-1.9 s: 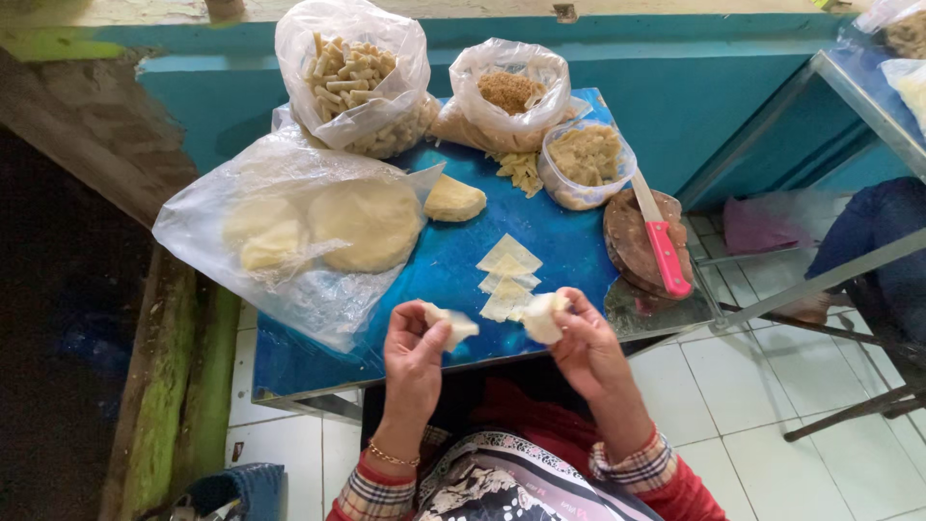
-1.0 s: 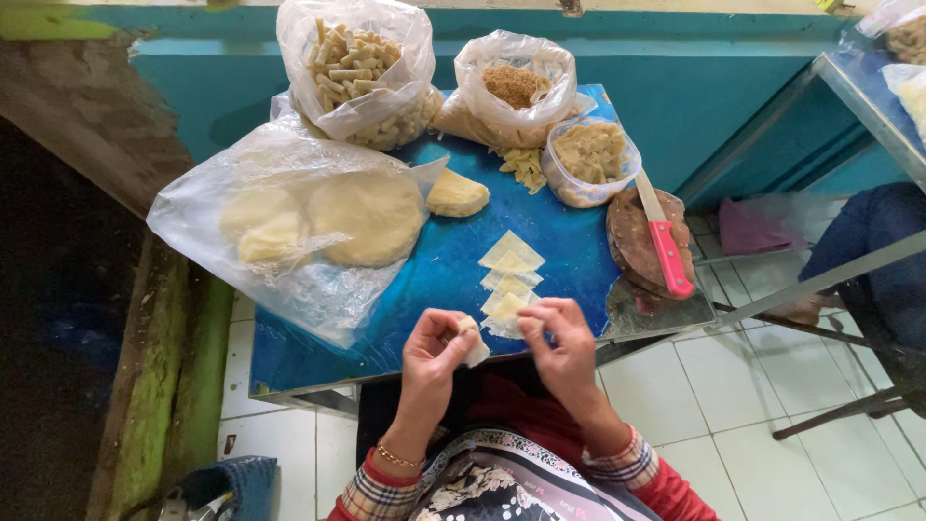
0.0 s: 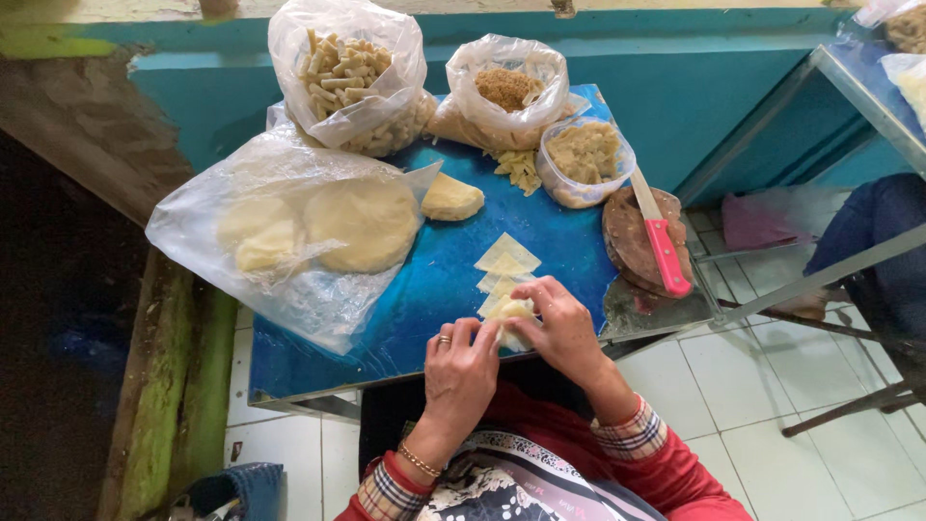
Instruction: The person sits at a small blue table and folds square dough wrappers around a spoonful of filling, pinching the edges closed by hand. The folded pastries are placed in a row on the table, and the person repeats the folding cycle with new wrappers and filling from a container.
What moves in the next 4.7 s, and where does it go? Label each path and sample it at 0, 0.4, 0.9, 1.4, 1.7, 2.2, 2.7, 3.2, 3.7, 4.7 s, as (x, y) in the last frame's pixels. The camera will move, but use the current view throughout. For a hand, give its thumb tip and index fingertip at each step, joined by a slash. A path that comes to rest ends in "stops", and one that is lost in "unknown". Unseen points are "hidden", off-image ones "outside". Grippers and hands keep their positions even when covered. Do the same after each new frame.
thin dough wrapper: (511, 331) (516, 335) (509, 343) (533, 345) stops
left hand: (493, 345)/(498, 325) (493, 353)/(500, 341) (488, 354)/(489, 350) (511, 345)/(510, 336) stops
right hand: (509, 320)/(518, 294) (522, 331)/(530, 311) (525, 351)/(531, 342) (579, 269)/(582, 245) (573, 204)/(603, 176) (603, 180)/(605, 170) (568, 197)/(584, 179) (570, 281)/(531, 266) (558, 257)/(514, 240) (548, 260)/(502, 242)

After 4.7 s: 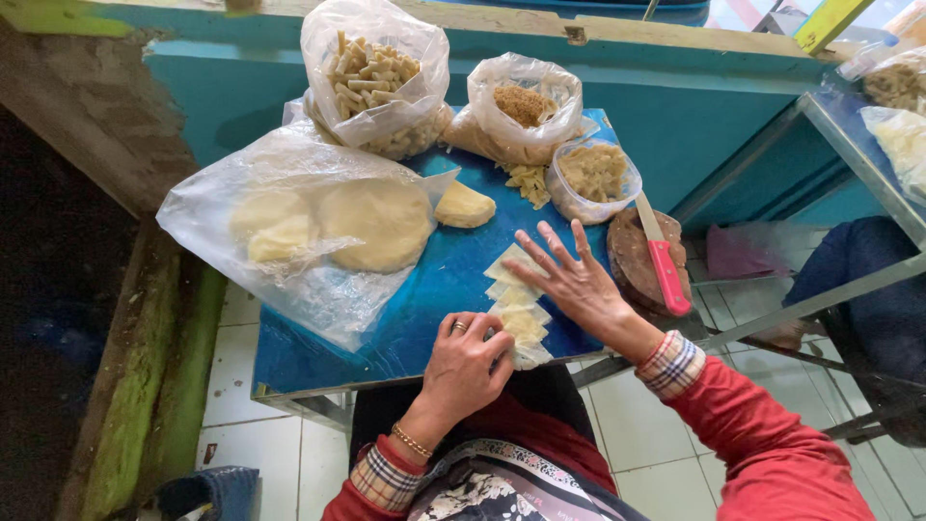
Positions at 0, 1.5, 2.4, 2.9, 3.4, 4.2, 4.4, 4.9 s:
right hand: (547, 276)/(504, 256) (541, 270)/(532, 246) (522, 231)/(516, 229) (598, 220)/(586, 214) (535, 382)/(513, 333) (558, 205)/(593, 164) (559, 233)/(594, 188) (600, 236)/(590, 210)

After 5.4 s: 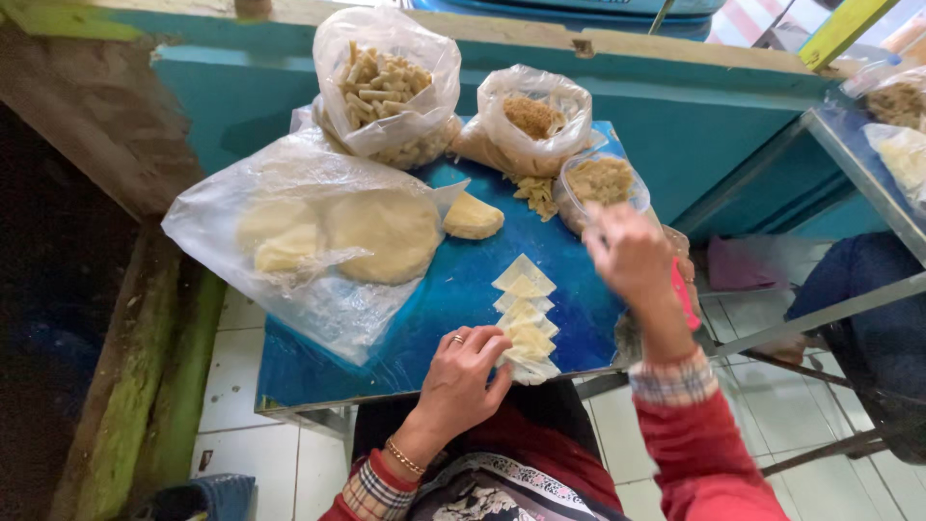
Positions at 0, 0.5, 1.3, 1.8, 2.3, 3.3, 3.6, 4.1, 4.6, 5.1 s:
small plastic spoon: hidden hidden hidden (555, 129) (550, 323) (546, 358) (578, 230) (560, 173) (542, 114) (542, 114)
left hand: (507, 366)/(507, 346) (498, 386)/(496, 374) (504, 412)/(502, 402) (490, 397)/(487, 382) (495, 386)/(500, 366) (505, 394)/(512, 372) (488, 384)/(484, 373) (504, 390)/(497, 385) (495, 379)/(490, 377) (507, 380)/(507, 371)
right hand: (588, 240)/(591, 220) (543, 140)/(557, 128) (551, 141)/(545, 146) (577, 125)/(570, 130) (583, 314)/(575, 317) (577, 355)/(569, 351) (617, 230)/(607, 235) (528, 112)/(542, 102) (545, 390)/(557, 377) (524, 382)/(536, 366)

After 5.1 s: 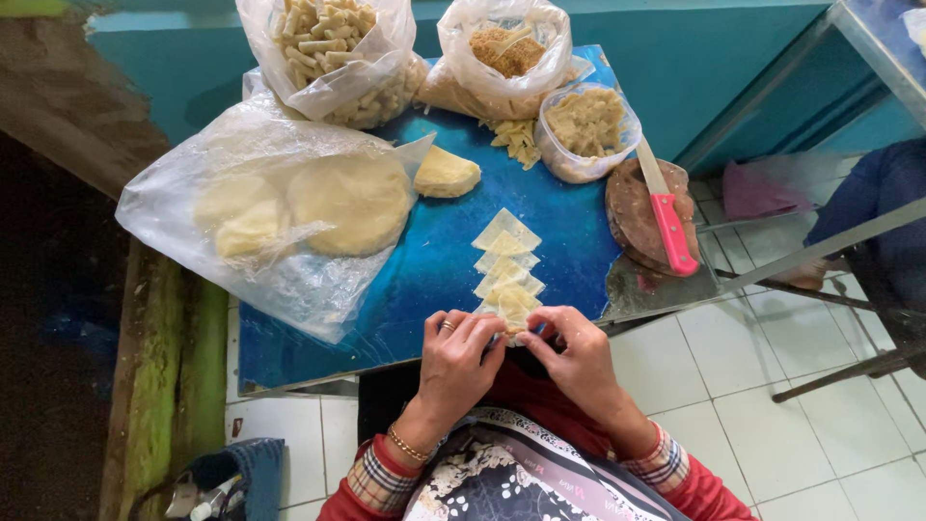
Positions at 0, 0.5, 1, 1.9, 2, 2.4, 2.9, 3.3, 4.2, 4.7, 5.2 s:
thin dough wrapper: (514, 334) (510, 322) (506, 319) (510, 313) (508, 322) (502, 316) (509, 309) (502, 311) (504, 330) stops
left hand: (503, 336)/(501, 328) (505, 328)/(504, 326) (505, 313)/(500, 305) (503, 323)/(499, 325) (503, 328)/(500, 330) (502, 318)/(499, 319) (503, 311)/(499, 313) (492, 287)/(500, 281) (498, 287)/(498, 282) (491, 279)/(488, 263) (502, 340)/(497, 336)
right hand: (522, 336)/(533, 319) (517, 326)/(517, 316) (517, 329)/(519, 318) (517, 320)/(519, 315) (516, 326)/(520, 317) (512, 318)/(519, 312) (511, 322)/(517, 314) (507, 319)/(512, 310) (520, 338)/(519, 327) (512, 330)/(516, 326) (512, 329)/(522, 323)

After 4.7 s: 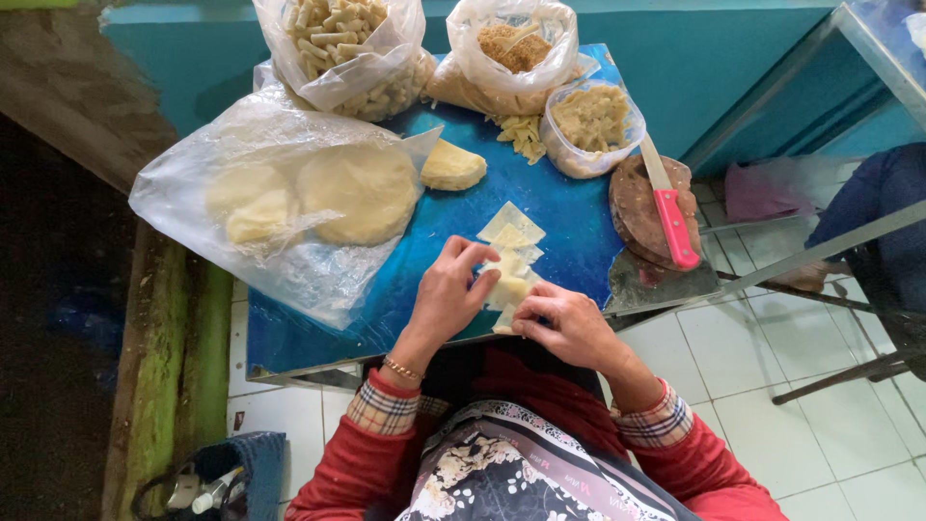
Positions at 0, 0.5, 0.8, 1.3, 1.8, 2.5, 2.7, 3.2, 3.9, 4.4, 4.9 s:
thin dough wrapper: (506, 324) (508, 325) (510, 327) (509, 334) (510, 329) (473, 309) (429, 211) hidden hidden hidden hidden
thin dough wrapper: (506, 288) (499, 297) (499, 297) (499, 297) (499, 297) (499, 297) (499, 297) (499, 297) (499, 297) (512, 305) (514, 306)
small plastic spoon: (521, 36) (521, 36) (521, 36) (521, 36) (521, 36) (521, 36) (521, 36) (530, 63) (556, 126) (526, 291) (524, 292)
left hand: (495, 275)/(493, 260) (506, 336)/(501, 331) (504, 337)/(499, 330) (504, 344)/(500, 337) (504, 341)/(501, 331) (483, 308)/(473, 307) (403, 224)/(397, 230) (359, 67)/(357, 45) (498, 350)/(498, 334) (495, 324)/(506, 297) (494, 327)/(509, 305)
right hand: (516, 326)/(519, 322) (515, 326)/(525, 320) (517, 336)/(520, 326) (518, 339)/(519, 327) (520, 337)/(519, 323) (488, 314)/(477, 288) (520, 163)/(526, 126) (523, 56)/(526, 57) (596, 137)/(583, 137) (559, 293)/(552, 283) (556, 292)/(550, 281)

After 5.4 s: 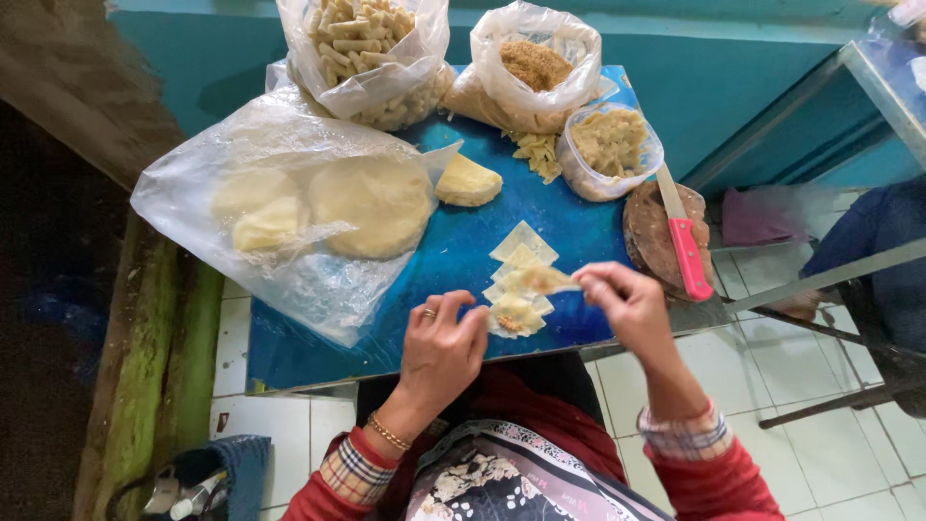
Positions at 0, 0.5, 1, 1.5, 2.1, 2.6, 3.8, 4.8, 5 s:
thin dough wrapper: (514, 318) (514, 318) (514, 318) (507, 316) (507, 317) (504, 312) (507, 307) (505, 296) (510, 297)
small plastic spoon: (546, 279) (551, 182) (558, 76) stops
left hand: (485, 323)/(487, 313) (494, 326)/(485, 315) (491, 325)/(480, 317) (483, 320)/(475, 318) (498, 333)/(499, 324) (499, 320)/(494, 318) (500, 320)/(497, 316) (498, 300)/(496, 291) (497, 297)/(496, 295)
right hand: (584, 279)/(577, 275) (570, 59)/(568, 66) (552, 321)/(560, 310) (529, 325)/(536, 320) (511, 338)/(514, 317) (509, 321)/(512, 314) (511, 310)/(514, 302) (513, 299)/(519, 293) (519, 302)/(518, 290)

